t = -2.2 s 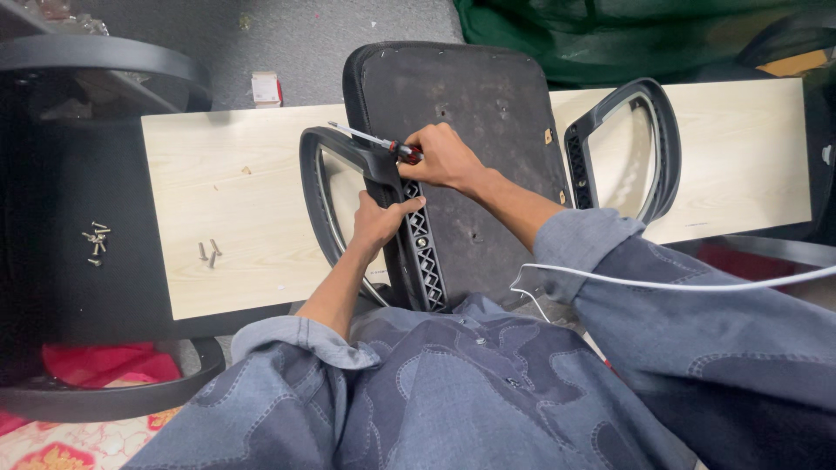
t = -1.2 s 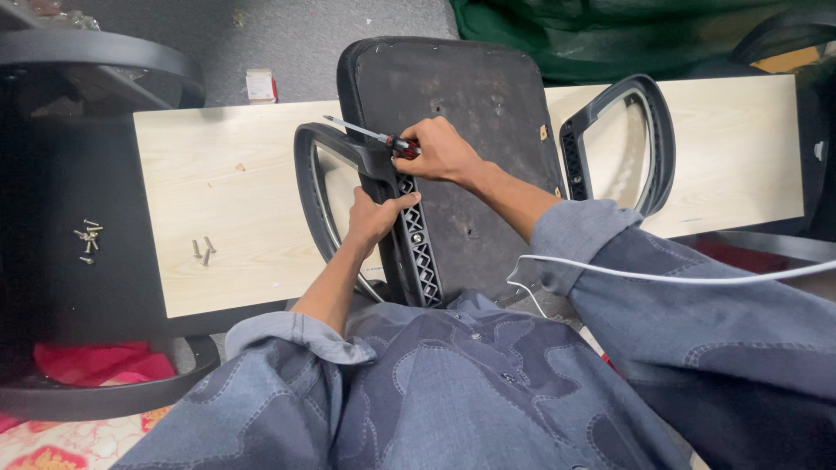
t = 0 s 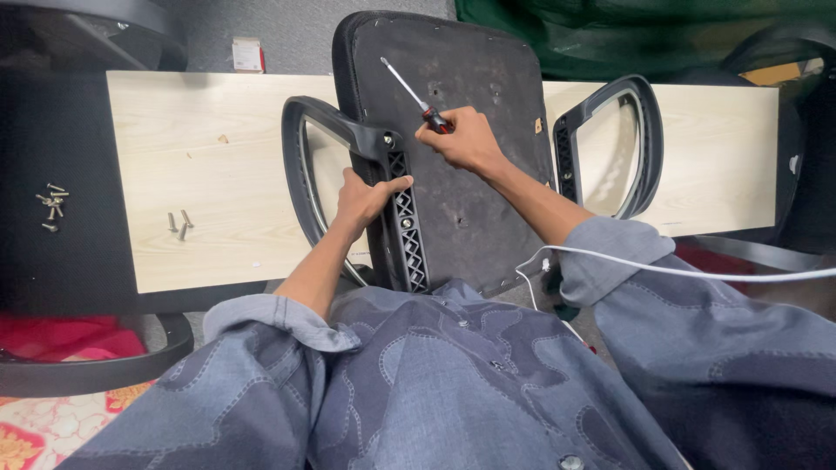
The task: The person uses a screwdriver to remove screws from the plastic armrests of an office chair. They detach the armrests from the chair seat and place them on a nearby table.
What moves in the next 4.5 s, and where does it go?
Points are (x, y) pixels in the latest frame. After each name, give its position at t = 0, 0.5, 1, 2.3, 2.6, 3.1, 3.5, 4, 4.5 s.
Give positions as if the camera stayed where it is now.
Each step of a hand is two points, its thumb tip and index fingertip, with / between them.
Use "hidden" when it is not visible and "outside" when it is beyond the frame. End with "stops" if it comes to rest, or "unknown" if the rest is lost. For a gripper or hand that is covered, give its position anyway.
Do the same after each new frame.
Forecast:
red and black screwdriver: (421, 103) (379, 117) (369, 122) (408, 87) (453, 133) (446, 153) (436, 161) (382, 177) (331, 202)
metal screw: (388, 138) (388, 138) (389, 137) (401, 137) (426, 152) (420, 176) (416, 195) (364, 215) (321, 233)
left hand: (408, 181)/(360, 179) (409, 181)/(366, 175) (411, 182)/(367, 174) (413, 181)/(365, 177) (411, 180)/(361, 178) (412, 177)/(364, 174) (386, 181)/(357, 174) (370, 201)/(382, 207) (306, 228)/(316, 231)
right hand: (422, 137)/(428, 141) (393, 149)/(399, 136) (397, 141)/(399, 134) (413, 126)/(417, 138) (443, 145)/(434, 147) (435, 169)/(426, 173) (427, 183)/(422, 186) (383, 208)/(381, 210) (324, 236)/(339, 234)

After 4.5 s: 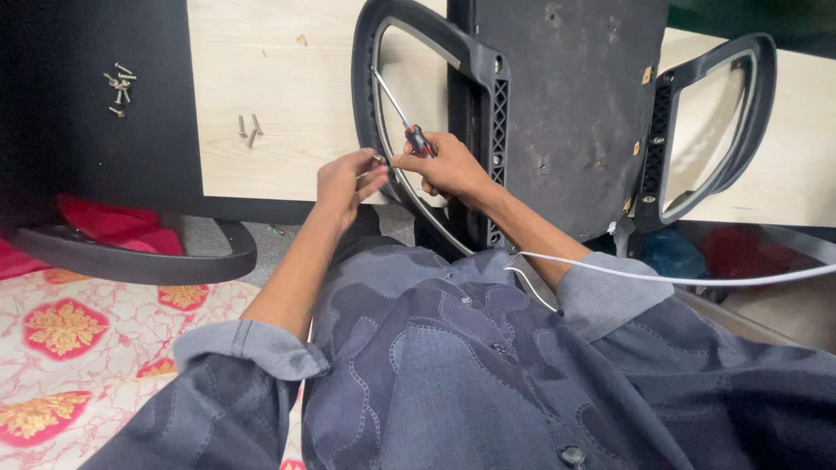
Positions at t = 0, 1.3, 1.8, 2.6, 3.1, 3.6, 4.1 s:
red and black screwdriver: (408, 125) (385, 124) (381, 127) (423, 129) (539, 149) (558, 171) (549, 159)
metal screw: (379, 159) (338, 61) (303, 91) (271, 93) stops
black plastic armrest: (428, 115) (412, 104) (409, 107) (412, 101) (426, 115) (437, 100) (427, 98)
left hand: (365, 151)/(373, 157) (333, 119)/(332, 74) (315, 144)/(316, 91) (365, 128)/(341, 85) (503, 159)/(434, 124) (500, 167)/(446, 131) (498, 166)/(438, 137)
right hand: (394, 162)/(408, 164) (375, 155)/(383, 159) (373, 157)/(381, 160) (415, 151)/(424, 170) (547, 169)/(533, 177) (572, 182)/(561, 178) (568, 169)/(558, 167)

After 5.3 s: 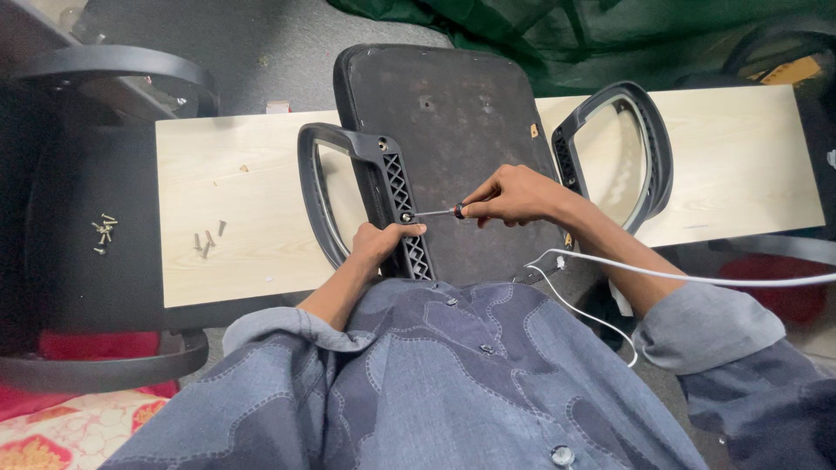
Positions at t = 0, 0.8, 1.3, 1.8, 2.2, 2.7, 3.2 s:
red and black screwdriver: (452, 211) (447, 211) (444, 208) (436, 199) stops
right hand: (465, 213)/(465, 212) (459, 214)/(457, 204) (461, 209)/(456, 201) (453, 193)/(444, 183) (448, 188)/(451, 175) (440, 186)/(442, 174) (442, 192)/(441, 169)

